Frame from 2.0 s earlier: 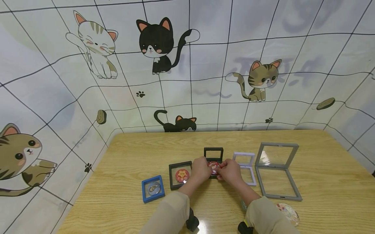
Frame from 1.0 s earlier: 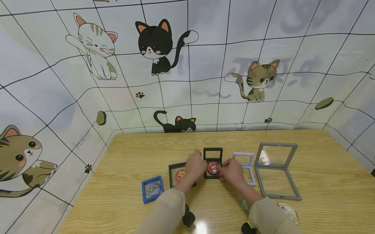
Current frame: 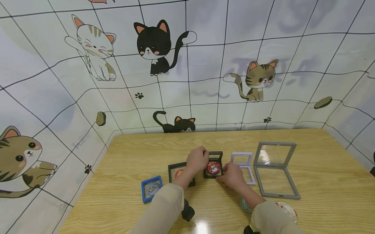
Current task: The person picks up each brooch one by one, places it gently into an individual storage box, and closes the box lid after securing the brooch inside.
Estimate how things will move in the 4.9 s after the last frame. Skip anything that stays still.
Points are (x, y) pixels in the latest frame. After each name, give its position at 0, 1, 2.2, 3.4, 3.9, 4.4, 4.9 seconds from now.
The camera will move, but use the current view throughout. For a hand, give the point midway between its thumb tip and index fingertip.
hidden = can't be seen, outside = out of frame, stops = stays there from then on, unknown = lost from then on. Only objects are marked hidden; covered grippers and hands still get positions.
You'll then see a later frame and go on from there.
left hand: (210, 153) (212, 168) (213, 168) (213, 168) (211, 171) (222, 183) (242, 204)
right hand: (222, 176) (222, 177) (222, 177) (223, 177) (226, 179) (235, 181) (256, 197)

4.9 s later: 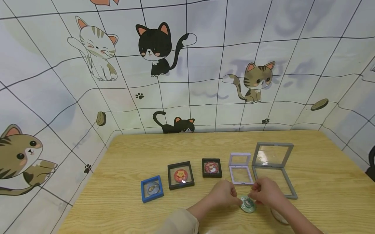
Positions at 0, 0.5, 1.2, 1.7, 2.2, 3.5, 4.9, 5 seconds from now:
green round brooch: (248, 204) (247, 204) (246, 203) (245, 197) (245, 191) (241, 176) (241, 173) (241, 173)
left hand: (240, 202) (246, 206) (242, 203) (242, 197) (241, 190) (237, 176) stops
right hand: (254, 195) (255, 206) (254, 204) (254, 199) (253, 193) (249, 178) stops

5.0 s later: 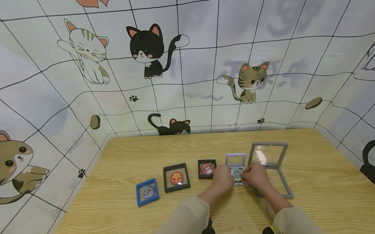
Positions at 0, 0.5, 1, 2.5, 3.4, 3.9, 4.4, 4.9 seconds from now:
left hand: (232, 179) (232, 178) (231, 171) (234, 164) (235, 177) (235, 175) (236, 178) (236, 178)
right hand: (245, 177) (245, 177) (248, 179) (245, 185) stops

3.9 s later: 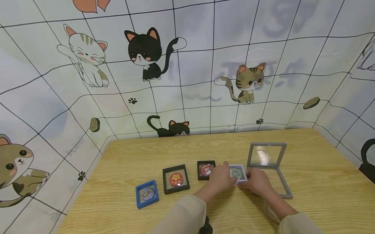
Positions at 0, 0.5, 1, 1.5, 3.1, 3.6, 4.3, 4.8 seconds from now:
large cream patterned round brooch: (274, 213) (274, 213) (274, 213) (274, 213) (277, 214) (276, 214) (273, 209) (271, 200)
left hand: (234, 175) (235, 178) (235, 178) (235, 179) (269, 218) unknown
right hand: (244, 185) (244, 185) (244, 186) (244, 185) (287, 215) (285, 217) (283, 213) (282, 204)

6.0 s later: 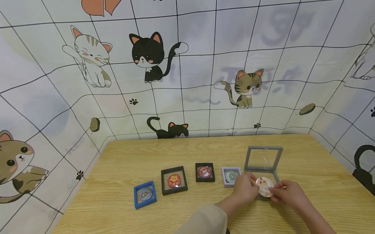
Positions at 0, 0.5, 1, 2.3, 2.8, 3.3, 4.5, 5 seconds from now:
left hand: (259, 185) (258, 181) (259, 183) (261, 190) (258, 182) (251, 157) (255, 160) (258, 167)

